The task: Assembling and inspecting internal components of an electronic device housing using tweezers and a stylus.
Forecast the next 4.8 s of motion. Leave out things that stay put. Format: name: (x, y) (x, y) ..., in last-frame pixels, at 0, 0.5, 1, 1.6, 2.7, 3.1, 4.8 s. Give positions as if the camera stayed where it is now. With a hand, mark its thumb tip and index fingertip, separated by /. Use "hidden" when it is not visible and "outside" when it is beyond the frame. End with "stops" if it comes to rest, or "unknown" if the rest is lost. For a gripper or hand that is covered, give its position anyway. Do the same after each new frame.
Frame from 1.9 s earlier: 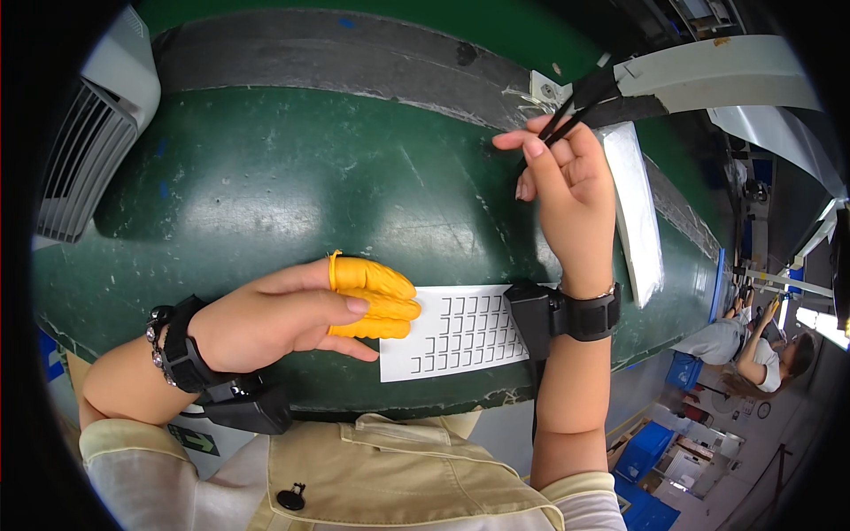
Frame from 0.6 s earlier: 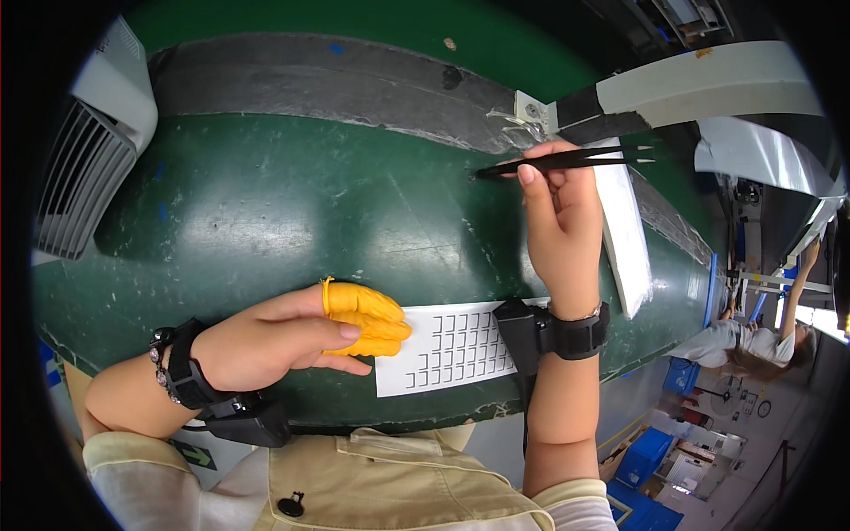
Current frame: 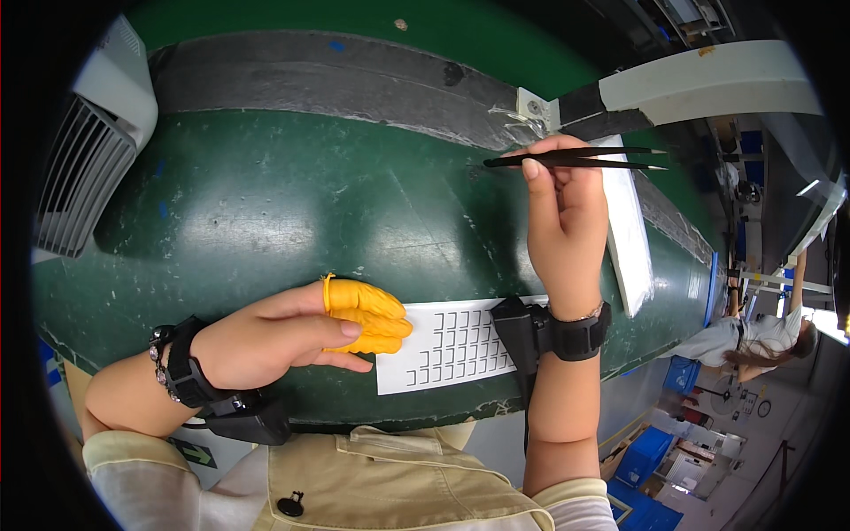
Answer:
black tweezers: (574, 158) (565, 157) (558, 154) (555, 150) (547, 139) (554, 141) (558, 153)
right hand: (525, 165)/(533, 151) (519, 169)/(525, 152) (520, 170)/(526, 151) (515, 167)/(522, 149) (508, 161)/(516, 147) (511, 162)/(518, 148) (518, 165)/(527, 148)

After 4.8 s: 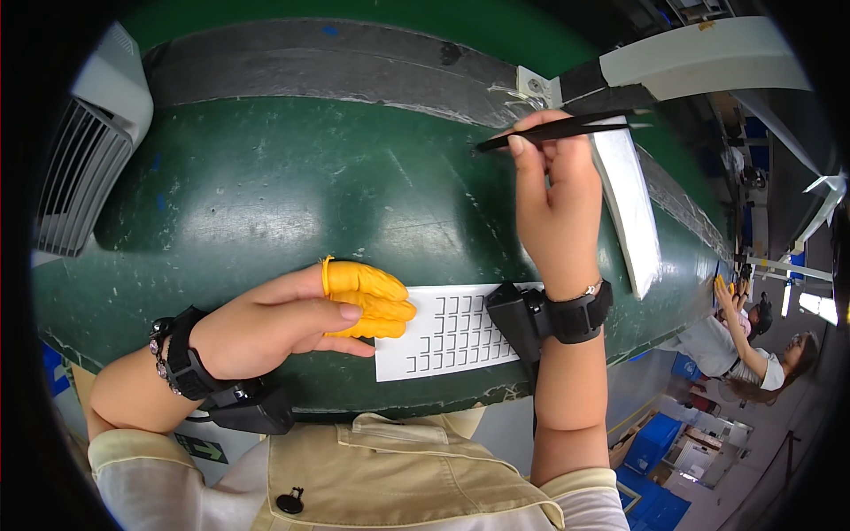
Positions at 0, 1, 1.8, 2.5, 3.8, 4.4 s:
black tweezers: (560, 129) (558, 128) (604, 125) (581, 146) (574, 141) (564, 141)
right hand: (519, 142)/(529, 124) (509, 145)/(516, 129) (568, 136)/(592, 125) (532, 145)/(553, 131) (528, 140)/(544, 128) (541, 141)/(555, 130)

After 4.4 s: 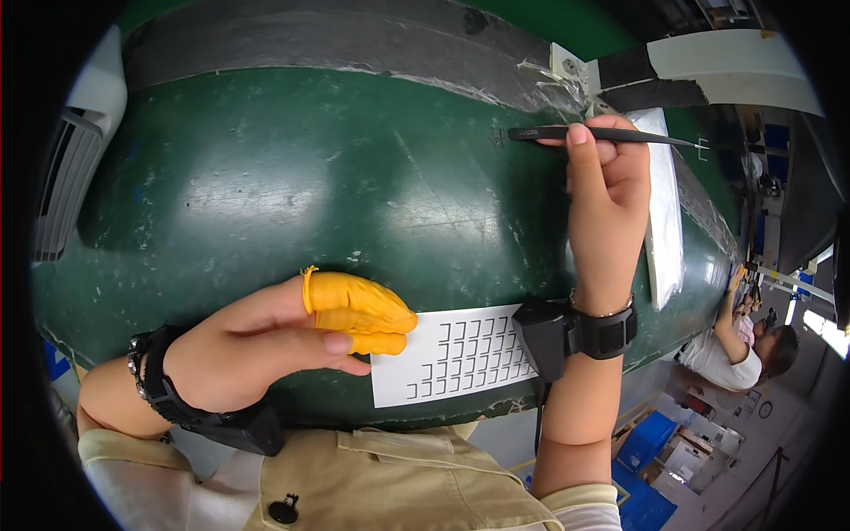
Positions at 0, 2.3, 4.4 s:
right hand: (578, 131)/(593, 120) (581, 123)/(605, 114) (566, 113)/(587, 110)

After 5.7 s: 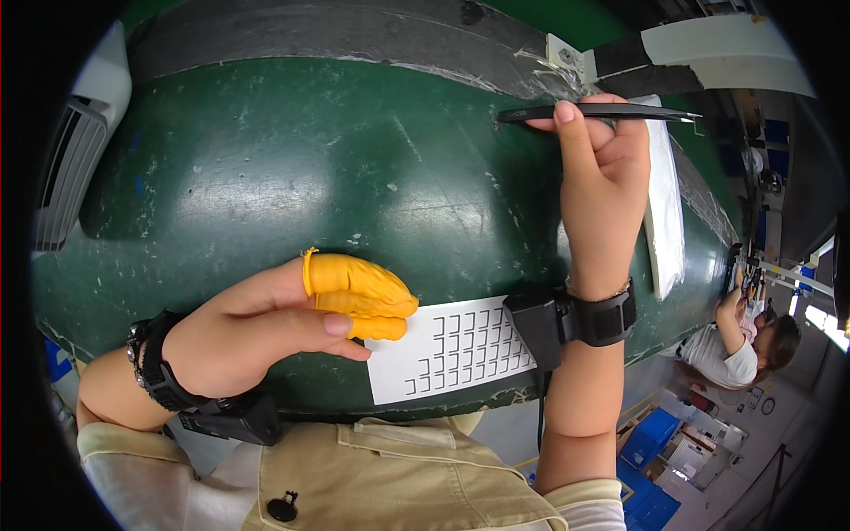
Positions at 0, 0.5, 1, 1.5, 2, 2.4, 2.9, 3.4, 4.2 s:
black tweezers: (600, 112) (605, 111) (594, 113) (622, 121) (649, 135) (666, 149) (703, 231) (671, 254) (665, 255)
right hand: (572, 103)/(593, 101) (567, 105)/(588, 101) (564, 108)/(583, 105) (586, 109)/(605, 103) (620, 126)/(630, 110) (636, 157)/(640, 147) (695, 227)/(689, 221) (678, 247)/(672, 238) (672, 249)/(665, 241)

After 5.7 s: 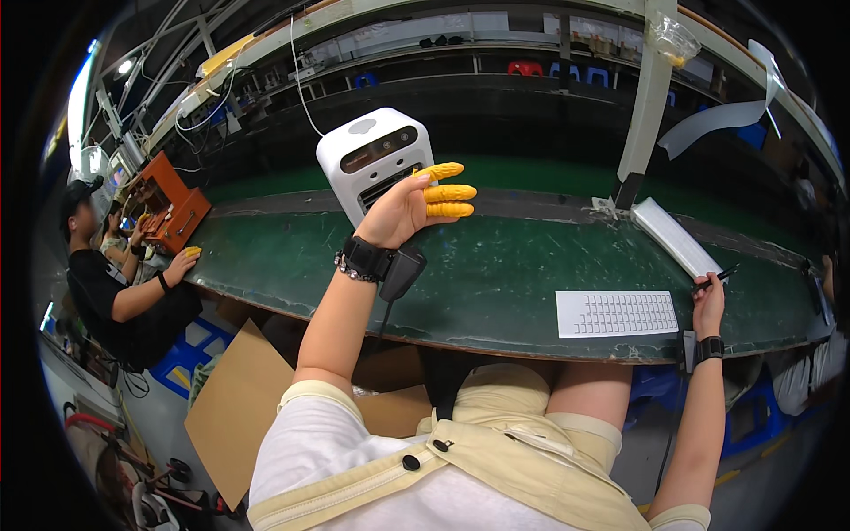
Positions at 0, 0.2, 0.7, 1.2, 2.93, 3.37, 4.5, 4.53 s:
left hand: (425, 172)/(458, 170) (422, 171)/(455, 168) (423, 172)/(456, 172) (470, 209)/(493, 216) (446, 216)/(438, 182) (460, 242)/(452, 213) (527, 283)/(549, 280) (537, 291)/(559, 293)
right hand: (713, 274)/(708, 273) (714, 274)/(708, 274) (715, 274)/(709, 274) (717, 282)/(711, 281) (726, 297)/(718, 293) (726, 298)/(718, 293) (727, 288)/(722, 277) (724, 284)/(720, 271)

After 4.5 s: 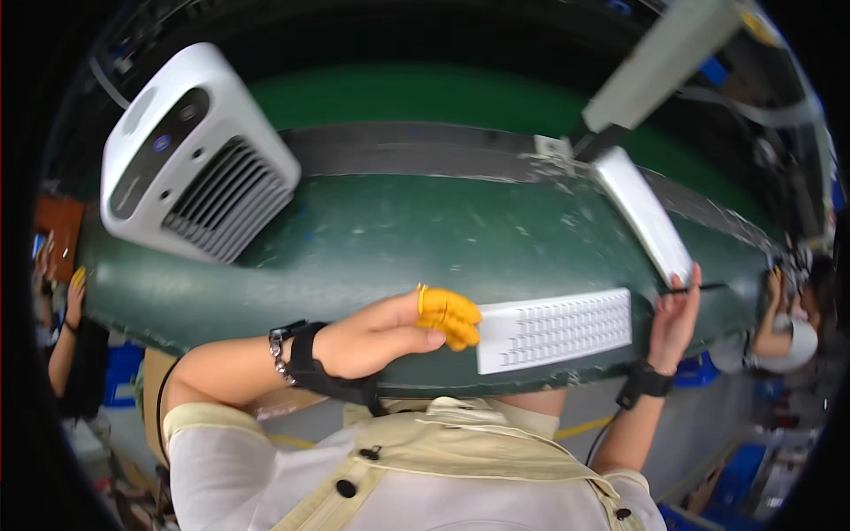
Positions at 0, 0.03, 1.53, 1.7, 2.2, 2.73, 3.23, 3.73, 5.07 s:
black tweezers: (695, 288) (695, 288) (591, 200) (589, 192) (580, 197) (582, 197) (585, 196) (582, 196) (588, 201)
left hand: (438, 334)/(474, 317) (454, 341)/(488, 329) (413, 274)/(446, 281) stops
right hand: (701, 297)/(697, 276) (700, 293)/(697, 270) (581, 202)/(591, 189) (576, 193)/(590, 182) (566, 195)/(577, 189) (569, 193)/(581, 189) (569, 193)/(581, 189) (571, 192)/(580, 188) (584, 195)/(593, 193)

